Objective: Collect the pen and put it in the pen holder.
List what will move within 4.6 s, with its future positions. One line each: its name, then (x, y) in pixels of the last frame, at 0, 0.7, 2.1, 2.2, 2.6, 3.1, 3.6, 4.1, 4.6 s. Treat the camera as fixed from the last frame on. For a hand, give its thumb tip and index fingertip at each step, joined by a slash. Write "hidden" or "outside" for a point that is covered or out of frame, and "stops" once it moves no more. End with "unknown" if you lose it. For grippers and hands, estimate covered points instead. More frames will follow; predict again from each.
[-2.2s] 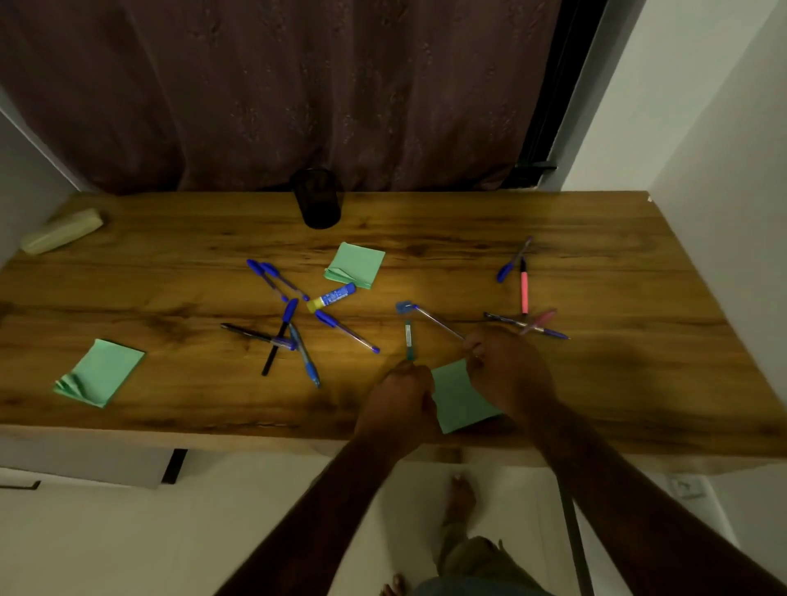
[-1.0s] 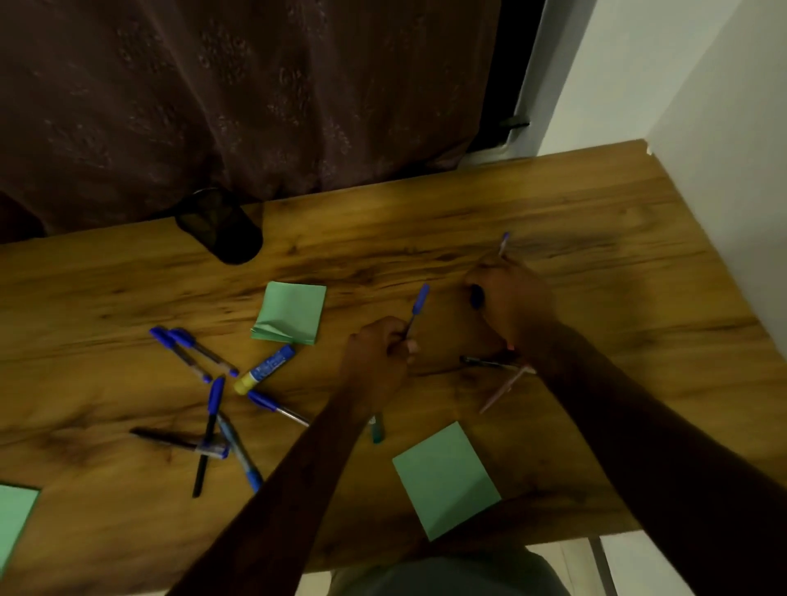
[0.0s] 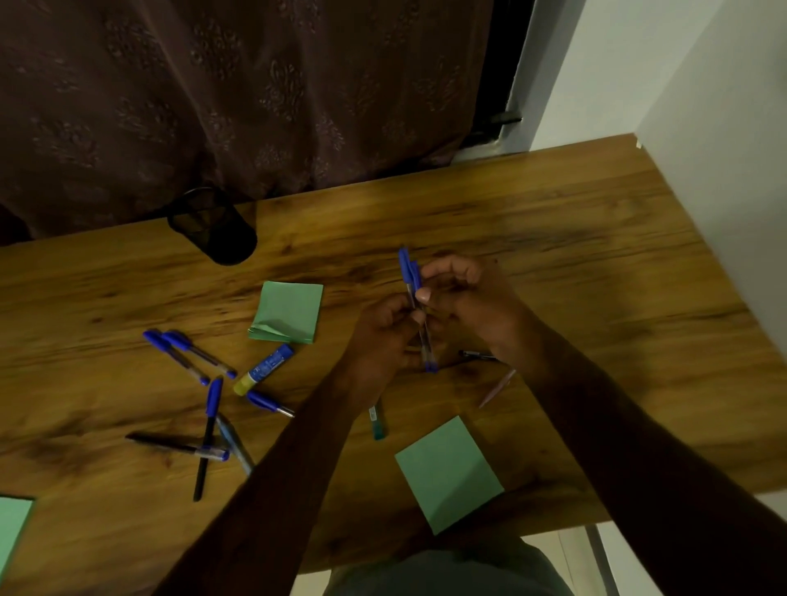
clear pen with blue cap: (411, 295) (437, 316) (459, 347) (458, 348) (460, 336) (430, 327) (411, 318) (335, 298) (225, 246)
blue ballpoint pen: (422, 317) (437, 332) (455, 355) (455, 356) (465, 354) (435, 346) (421, 353) (356, 328) (249, 271)
dark blue pen with pale band: (484, 356) (486, 357) (448, 360) (447, 361) (454, 353) (424, 347) (416, 348) hidden hidden
translucent pink pen: (503, 383) (503, 383) (588, 338) (579, 337) (501, 350) (454, 342) (426, 330) (360, 312) (258, 254)
bright pink pen with dark cap: (508, 307) (508, 307) (508, 307) (508, 307) (508, 307) (508, 307) (474, 298) (374, 320) (262, 269)
left hand: (419, 313)/(430, 302) (441, 325)/(451, 316) (486, 350)/(478, 362) (486, 348)/(480, 362) (489, 333)/(501, 340) (457, 330)/(464, 324) (436, 319)/(439, 317) (358, 292)/(366, 294) (234, 241)/(250, 233)
right hand: (422, 293)/(420, 278) (486, 361)/(481, 351) (562, 366)/(590, 345) (568, 366)/(587, 341) (505, 354)/(505, 332) (508, 313)/(515, 304) (479, 308)/(474, 299) (370, 332)/(362, 317) (249, 295)/(241, 285)

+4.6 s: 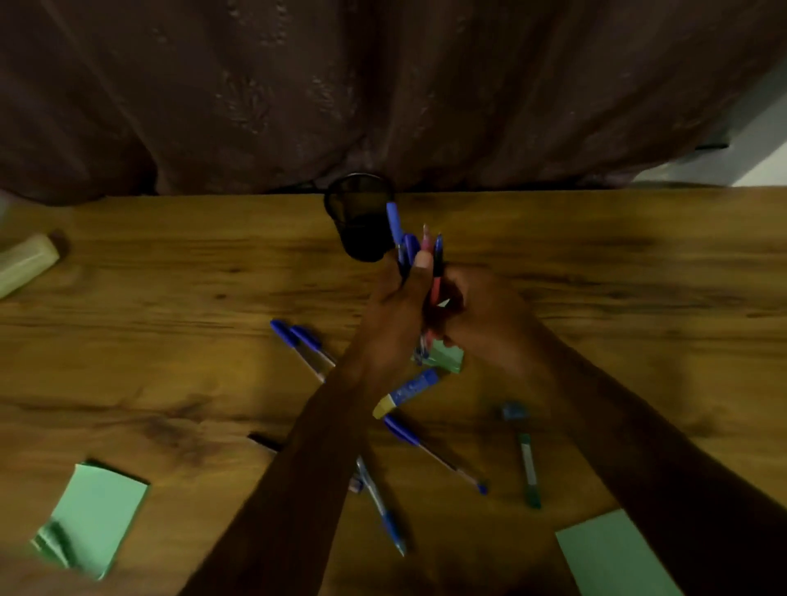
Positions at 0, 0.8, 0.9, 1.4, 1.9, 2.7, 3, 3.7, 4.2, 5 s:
clear pen with blue cap: (402, 252) (358, 124) (361, 138) (353, 186) (349, 191) (344, 198) stops
blue ballpoint pen: (414, 283) (371, 146) (372, 155) hidden hidden (356, 205) stops
dark blue pen with pale band: hidden (349, 152) (352, 159) hidden hidden (342, 206) stops
translucent pink pen: (427, 264) (384, 136) (383, 145) (378, 215) (362, 191) (366, 202) stops
bright pink pen with dark cap: (437, 285) (389, 158) (388, 167) (384, 214) (374, 206) stops
blue ballpoint pen: (434, 455) (434, 455) (434, 455) (434, 455) (434, 455) (434, 455) (418, 459) (359, 450) (348, 444) (285, 424)
black pen with clear cap: (273, 446) (273, 446) (273, 446) (273, 446) (273, 446) (273, 446) (273, 446) (311, 474) (262, 440) (250, 441)
black pen with blue cap: (336, 460) (336, 460) (336, 460) (336, 460) (336, 460) (336, 460) (336, 460) (336, 460) (336, 460) (280, 439)
left hand: (425, 251)/(436, 242) (359, 155)/(362, 137) (360, 166)/(364, 143) (357, 191)/(358, 147) (344, 209)/(360, 171) (330, 404)/(349, 386) (279, 441)/(300, 421) (303, 477)/(318, 455) (269, 443)/(272, 424) (253, 457)/(293, 435)
right hand: (420, 313)/(415, 301) (371, 173)/(369, 170) (377, 183)/(370, 178) (360, 197)/(361, 184) (391, 207)/(386, 189) (413, 449)/(419, 435) (418, 472)/(412, 446) (343, 433)/(347, 420) (329, 426)/(340, 427) (271, 405)/(286, 423)

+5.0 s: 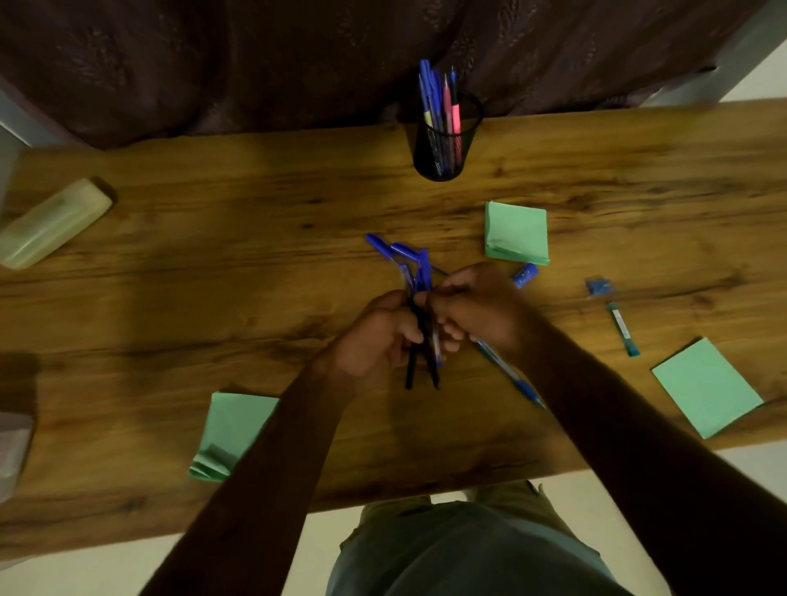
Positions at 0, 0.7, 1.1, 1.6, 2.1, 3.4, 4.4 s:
blue ballpoint pen: (430, 313) (371, 291) (373, 293) (389, 292) (403, 310) (430, 301) (467, 51)
black pen with clear cap: (411, 327) (358, 300) (360, 298) (377, 298) (388, 310) (415, 300) (440, 57)
black pen with blue cap: (425, 329) (366, 306) (368, 304) (385, 303) (398, 316) (423, 307) (457, 60)
blue ballpoint pen: (396, 257) (396, 257) (404, 265) (397, 288) (411, 311) (438, 305) (468, 57)
blue ballpoint pen: (432, 267) (432, 267) (425, 278) (418, 299) (420, 311) (445, 303) (476, 61)
light blue pen: (507, 370) (507, 370) (507, 370) (507, 370) (507, 370) (452, 307) (487, 64)
left hand: (419, 339)/(447, 318) (376, 297)/(377, 283) (378, 297)/(380, 282) (402, 286)/(402, 277) (417, 316)/(424, 294) (433, 292)/(445, 268) (460, 77)/(444, 50)
right hand: (419, 296)/(431, 313) (422, 280)/(426, 253) (424, 284)/(424, 269) (406, 298)/(408, 289) (420, 286)/(419, 274) (443, 296)/(450, 276) (481, 55)/(475, 34)

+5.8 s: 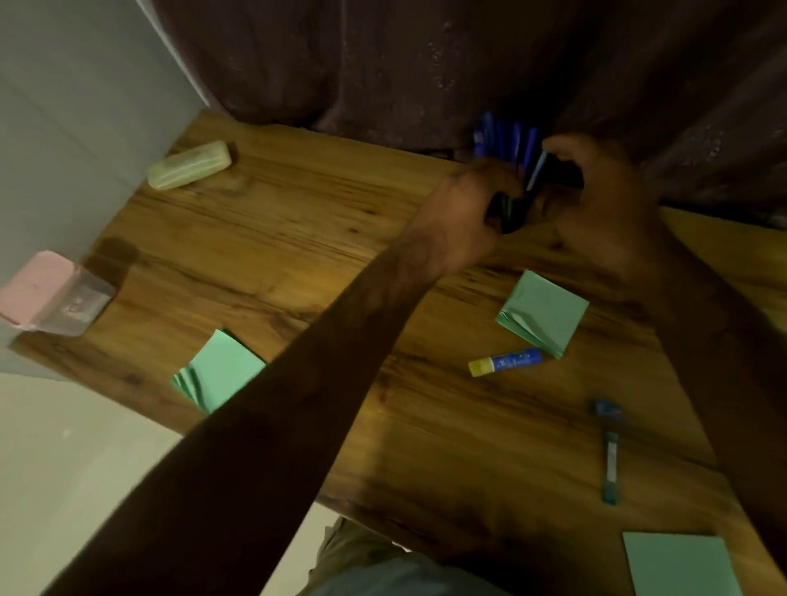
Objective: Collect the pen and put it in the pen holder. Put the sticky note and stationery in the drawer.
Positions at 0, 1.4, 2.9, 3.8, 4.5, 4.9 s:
wooden drawer: hidden (135, 514) (246, 430) (201, 531) outside (158, 588)
left hand: (485, 221)/(512, 188) (218, 564)/(237, 568) (230, 438)/(226, 424) (155, 594)/(154, 567) outside outside
right hand: (542, 202)/(544, 141) (241, 566)/(209, 529) (301, 474)/(309, 459) outside outside outside

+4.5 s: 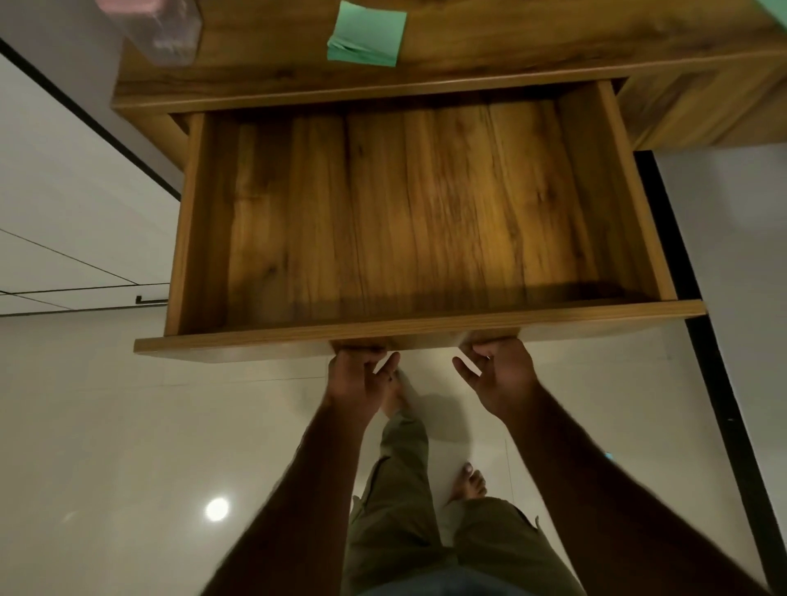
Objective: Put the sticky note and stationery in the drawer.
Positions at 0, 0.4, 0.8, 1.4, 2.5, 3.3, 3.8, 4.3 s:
wooden drawer: (418, 234) (401, 234) stops
green sticky note pad: (368, 34) (368, 34) (368, 34) (368, 34) (369, 29) (465, 107) (524, 230) (545, 281)
left hand: (385, 360)/(376, 338) (387, 360)/(387, 350) (410, 380)/(416, 377) (450, 282)/(458, 270) (342, 11)/(329, 34) (445, 123)/(426, 88) (525, 238)/(515, 192) (538, 269)/(529, 235)
right hand: (473, 354)/(474, 329) (475, 350)/(468, 340) (478, 352)/(461, 351) (546, 263)/(527, 247) (391, 37)/(395, 16) (483, 88)/(482, 81) (543, 206)/(534, 191) (556, 232)/(553, 234)

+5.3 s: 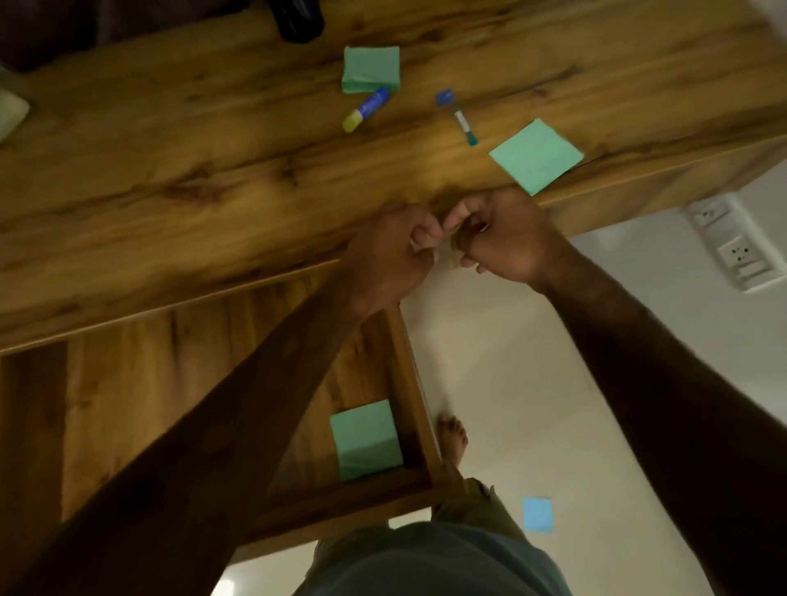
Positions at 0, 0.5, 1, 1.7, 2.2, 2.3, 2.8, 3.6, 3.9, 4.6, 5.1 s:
green sticky note pad: (536, 156) (531, 158) (521, 148) (363, 326) (358, 375) stops
green sticky note pad: (371, 69) (371, 69) (371, 69) (371, 69) (371, 69) (371, 69) (371, 69) (366, 73) (365, 85) (345, 58) (335, 319)
left hand: (428, 256)/(439, 236) (529, 184)/(503, 146) (514, 184)/(498, 144) (342, 341)/(337, 328) (339, 392)/(333, 382) (344, 391)/(336, 385) (289, 347)/(287, 341) (333, 75)/(325, 78) (349, 75)/(344, 56) (305, 33)/(306, 25) (292, 302)/(295, 294)
right hand: (464, 237)/(442, 231) (534, 180)/(571, 149) (525, 171)/(559, 133) (388, 308)/(370, 279) (369, 335)/(354, 315) (355, 354)/(337, 332) (329, 342)/(312, 321) (375, 59)/(368, 43) (365, 87)/(367, 47) (340, 20)/outside (329, 291)/(316, 285)

